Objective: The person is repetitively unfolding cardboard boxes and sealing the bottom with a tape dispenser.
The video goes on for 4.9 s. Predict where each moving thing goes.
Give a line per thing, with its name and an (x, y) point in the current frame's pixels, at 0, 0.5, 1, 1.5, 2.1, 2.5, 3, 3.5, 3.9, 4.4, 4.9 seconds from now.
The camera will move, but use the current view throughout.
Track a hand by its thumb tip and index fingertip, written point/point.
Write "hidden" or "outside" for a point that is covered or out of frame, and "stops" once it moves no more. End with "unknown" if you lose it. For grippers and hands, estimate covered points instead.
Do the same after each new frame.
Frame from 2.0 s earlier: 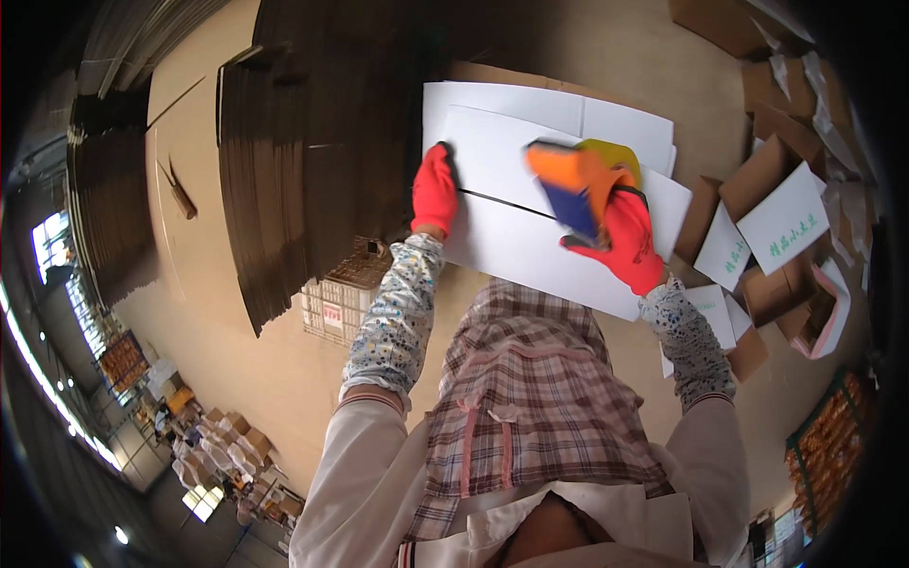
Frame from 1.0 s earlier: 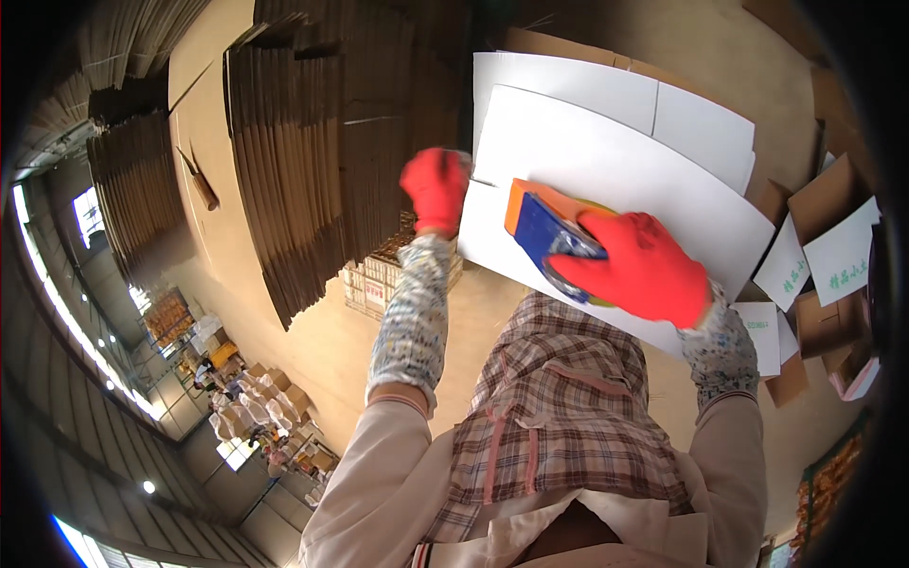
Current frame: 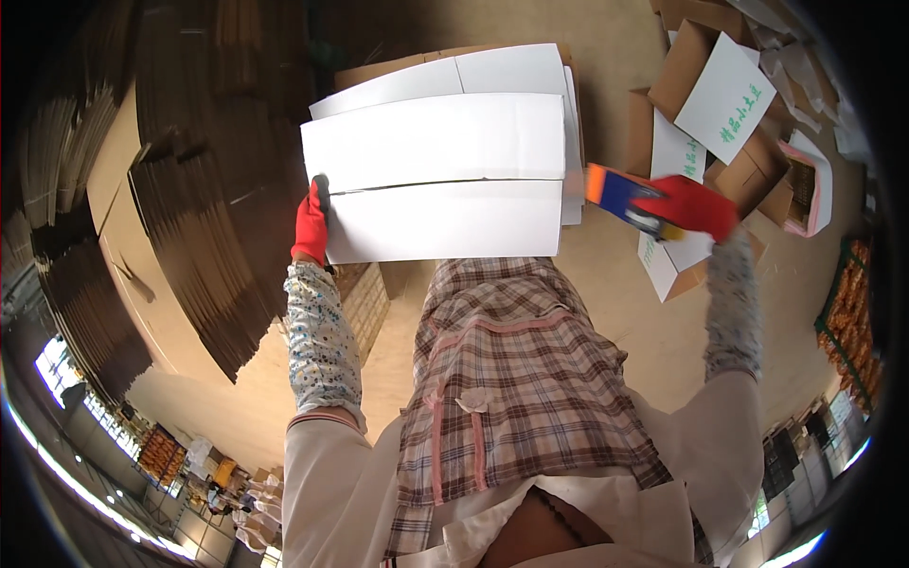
orange and blue tape dispenser: (632, 200) (587, 163) (598, 230) (605, 153) (532, 131) (573, 84) (370, 45) (400, 168) (437, 4) (351, 219) (351, 234)
white cardboard box: (438, 180) (441, 185) (734, 206) stops
white cardboard box: (440, 74) (440, 74) (440, 74) (420, 138) (404, 199) (369, 175) (411, 225) (422, 205) (386, 197) (398, 172) (342, 163)
left hand: (313, 187)/(322, 185) (333, 192)/(350, 185) (456, 161)/(436, 146) (305, 190)/(304, 182) (233, 197)/(247, 185) (280, 195)/(246, 177) (349, 222)/(334, 195) (371, 273)/(357, 244) (328, 180)/(304, 164) (302, 184)/(311, 175) (280, 247)/(287, 212)
right hand: (634, 206)/(627, 194) (583, 182)/(585, 170) (599, 219)/(602, 219) (599, 143)/(603, 148) (551, 188)/(552, 141) (551, 153)/(584, 101) (387, 116)/(411, 67) (435, 209)/(438, 184) (445, 87)/(462, 45) (399, 232)/(375, 218) (384, 230)/(363, 230)

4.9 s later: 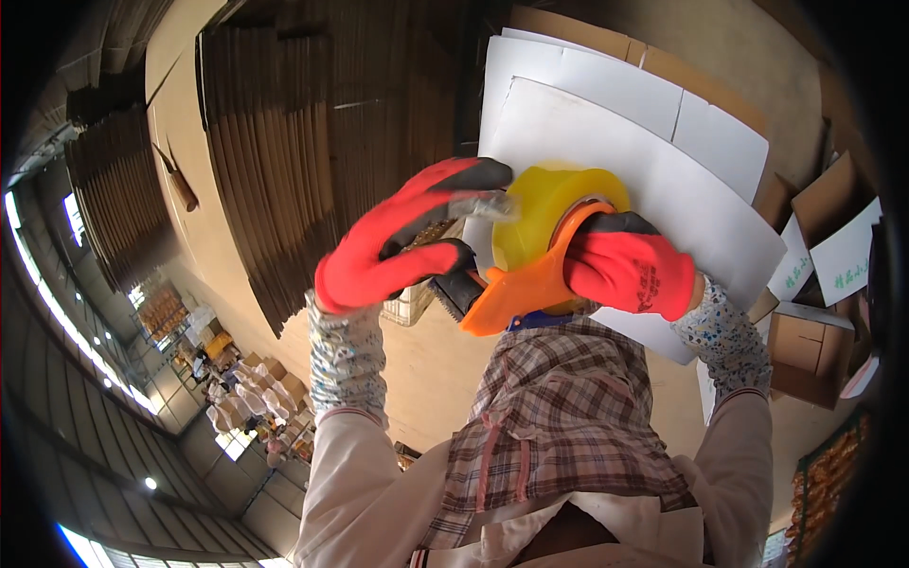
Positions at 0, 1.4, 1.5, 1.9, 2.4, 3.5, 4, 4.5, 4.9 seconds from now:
orange and blue tape dispenser: (537, 256) (750, 372) (770, 377) (753, 281) (813, 304) (797, 251) (817, 265) (726, 68) (628, 227)
white cardboard box: (632, 199) (617, 229) (611, 217) (598, 210) (750, 325) (687, 352) stops
white cardboard box: (632, 97) (632, 97) (632, 97) (632, 97) (632, 97) (605, 240) (568, 220) (611, 255) (603, 245)
left hand: (455, 261)/(479, 200) (485, 159)/(484, 150) (485, 160)/(486, 151) (455, 150)/(476, 146) (668, 250)/(670, 232) (375, 176)/(301, 159) (405, 187)/(392, 160) (517, 227)/(508, 175) (549, 247)/(551, 210)
right hand: (584, 273)/(560, 262) (749, 384)/(746, 350) (761, 380)/(761, 352) (730, 290)/(735, 294) (815, 339)/(813, 314) (804, 279)/(791, 253) (748, 323)/(798, 283) (696, 165)/(742, 112) (642, 302)/(654, 270)

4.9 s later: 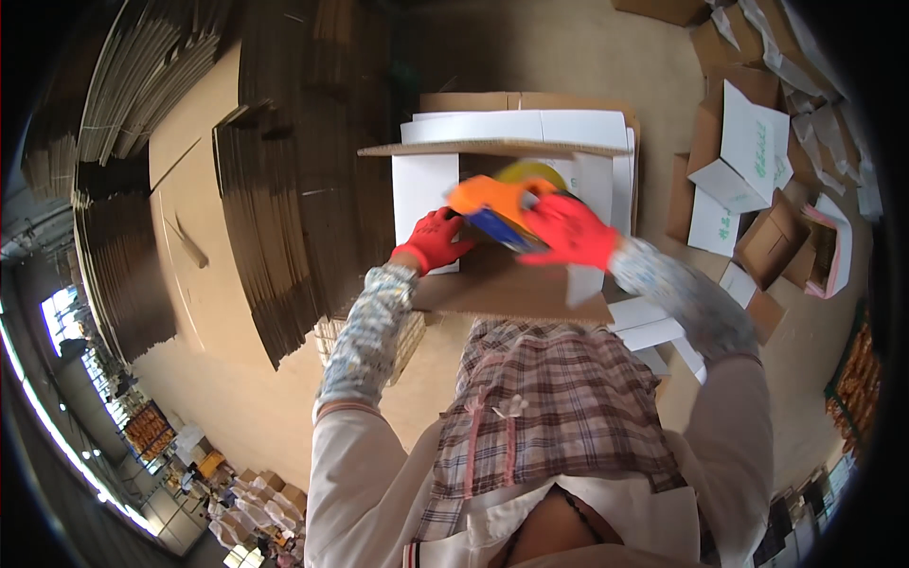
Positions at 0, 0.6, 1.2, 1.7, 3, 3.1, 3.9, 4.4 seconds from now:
orange and blue tape dispenser: (504, 206) (594, 78) (437, 225) (446, 228) (612, 231) (620, 243) (648, 195) (670, 172)
white cardboard box: (504, 234) (497, 204) (514, 196) (493, 205) (494, 231) (499, 232) (731, 276) (731, 276)
white cardboard box: (514, 128) (514, 128) (514, 128) (514, 128) (514, 128) (514, 128) (511, 190) (484, 211)
left hand: (467, 250)/(463, 225) (369, 198)/(381, 179) (375, 248)/(379, 213) (333, 226)/(328, 223) (386, 224)/(405, 227) (396, 221)/(414, 222) (415, 185)/(403, 190) (325, 212)/(314, 203)
right hand: (536, 252)/(535, 228) (558, 133)/(576, 113) (474, 228)/(456, 224) (463, 249)/(466, 222) (621, 220)/(624, 220) (636, 220)/(635, 220) (631, 191)/(644, 196) (686, 164)/(666, 163)

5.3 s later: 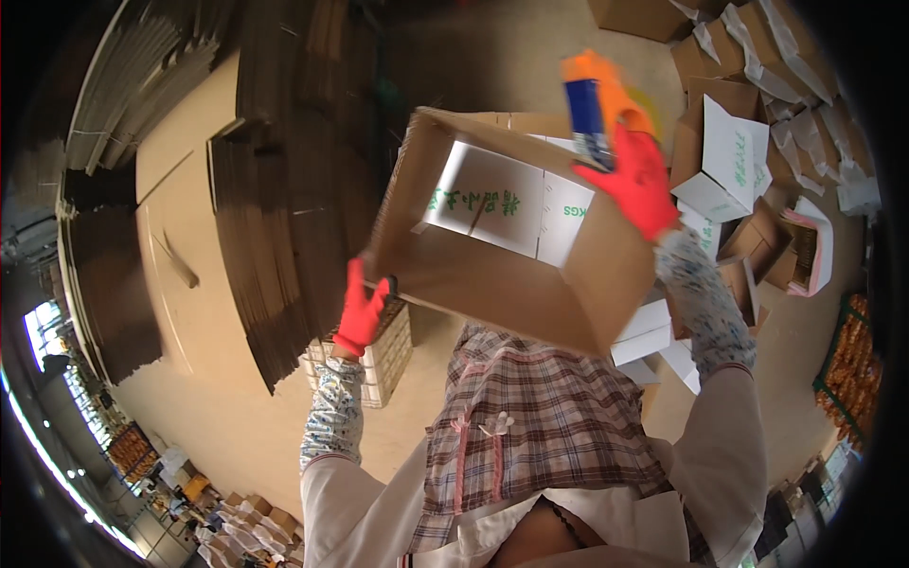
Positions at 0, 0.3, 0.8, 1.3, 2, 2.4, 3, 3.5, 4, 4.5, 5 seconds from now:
orange and blue tape dispenser: (604, 111) (544, 97) (494, 204) (568, 176) (457, 262) (464, 253) (575, 261) (626, 225) (670, 199) (637, 228) (657, 201)
white cardboard box: (514, 234) (509, 240) (506, 251) (496, 234) (506, 216) (499, 222) (505, 237) (499, 240) (635, 234) (668, 260) (668, 260)
white cardboard box: (511, 203) (511, 203) (511, 203) (511, 203) (511, 203) (511, 203) (511, 203) (511, 203) (511, 203) (505, 199) (484, 207)
left hand: (370, 264)/(354, 245) (470, 246)/(459, 215) (422, 298)/(408, 272) (377, 222)/(389, 210) (404, 276)/(411, 256) (356, 237)/(353, 244) (407, 229)/(401, 223) (396, 232)/(395, 225) (558, 239)/(563, 235) (421, 212)/(400, 214) (331, 244)/(322, 226)
right hand: (585, 170)/(612, 139) (552, 179)/(568, 129) (508, 248)/(511, 222) (553, 214)/(566, 182) (493, 262)/(472, 254) (478, 273)/(475, 244) (582, 267)/(576, 251) (616, 244)/(622, 231) (682, 233)/(688, 210) (628, 215)/(635, 223) (665, 194)/(659, 187)

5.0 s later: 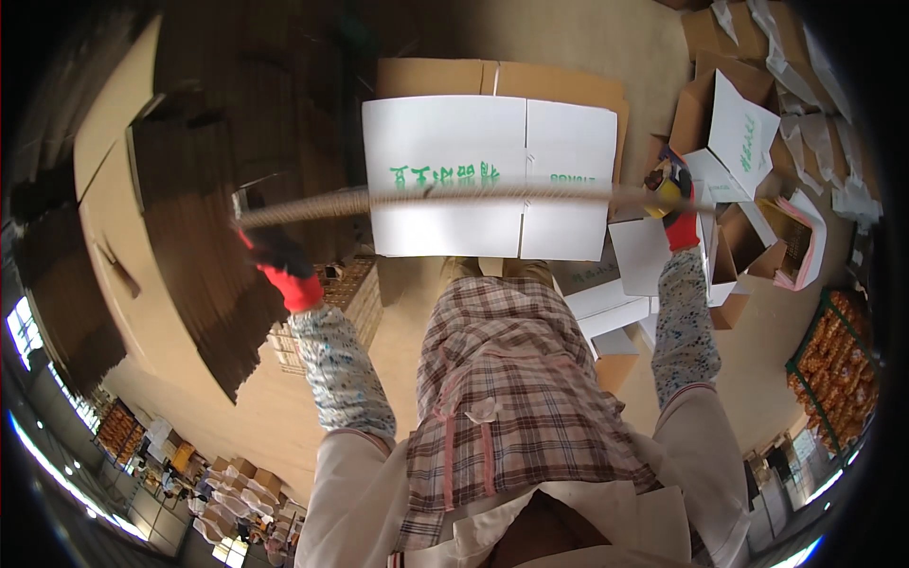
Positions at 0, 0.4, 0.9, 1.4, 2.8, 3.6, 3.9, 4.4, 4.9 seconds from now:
orange and blue tape dispenser: (666, 185) (565, 241) (646, 125) (577, 236) (441, 213) (468, 228) (445, 231) (609, 258) (621, 210)
white cardboard box: (469, 199) (443, 226) (486, 233) (500, 216) (513, 182) (491, 201) (497, 199) (487, 211) (473, 211)
left hand: (278, 231)/(267, 209) (279, 199)/(261, 192) (342, 275)/(308, 241) (456, 232)/(442, 202) (388, 282)/(384, 223) (303, 214)/(297, 209) (373, 203)/(352, 199) (369, 201)/(363, 191) (364, 200)/(380, 201)
right hand: (677, 180)/(670, 169) (587, 320)/(588, 242) (603, 192)/(636, 160) (573, 276)/(572, 220) (477, 221)/(462, 216) (506, 248)/(493, 202) (458, 244)/(461, 224) (618, 270)/(610, 249) (611, 224)/(615, 213)

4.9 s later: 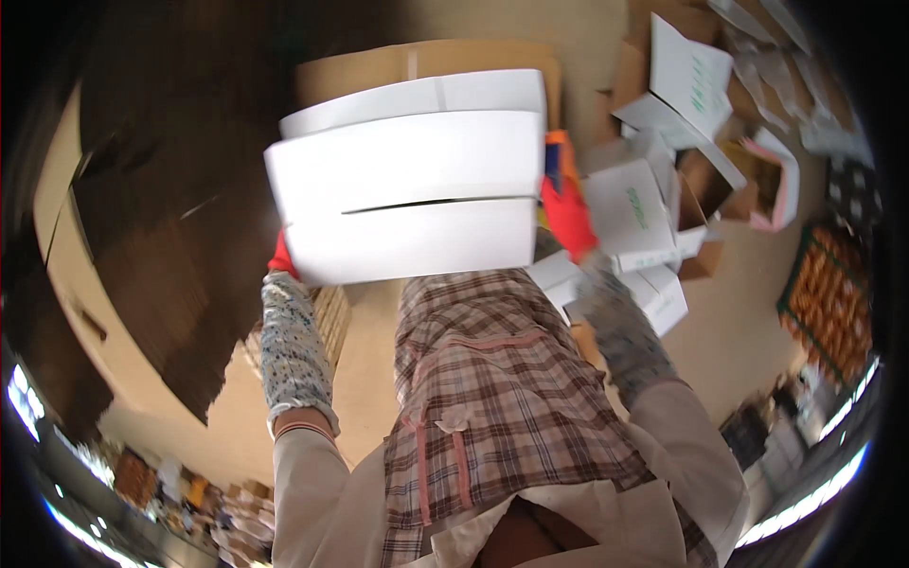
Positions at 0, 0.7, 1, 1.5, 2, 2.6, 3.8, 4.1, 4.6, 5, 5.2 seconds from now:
orange and blue tape dispenser: (557, 168) (601, 201) (568, 141) (604, 122) (559, 102) (436, 16) outside (484, 123) (361, 183) (374, 177) (363, 188)
white cardboard box: (409, 196) (724, 208) stops
white cardboard box: (419, 95) (423, 163) (425, 167) (398, 189) (378, 188) (420, 175) (426, 152) (436, 163) (444, 126) (418, 143) (436, 150)
left hand: (290, 206)/(309, 204) (352, 179)/(336, 171) (310, 183)/(300, 189) (199, 247)/(175, 232) (247, 243)/(232, 230) (303, 205)/(278, 177) (306, 141)/(289, 124) (299, 145)/(301, 142) (298, 248)/(297, 197) (227, 189)/(223, 193) (310, 175)/(288, 172)
right hand: (547, 184)/(552, 172) (610, 200)/(600, 193) (549, 138)/(563, 144) (611, 119)/(599, 110) (527, 191)/(553, 129) (441, 115)/(461, 50) (495, 49)/(520, 19) (468, 184)/(477, 138) (400, 179)/(373, 175) (406, 189)/(388, 152) (384, 197)/(372, 179)

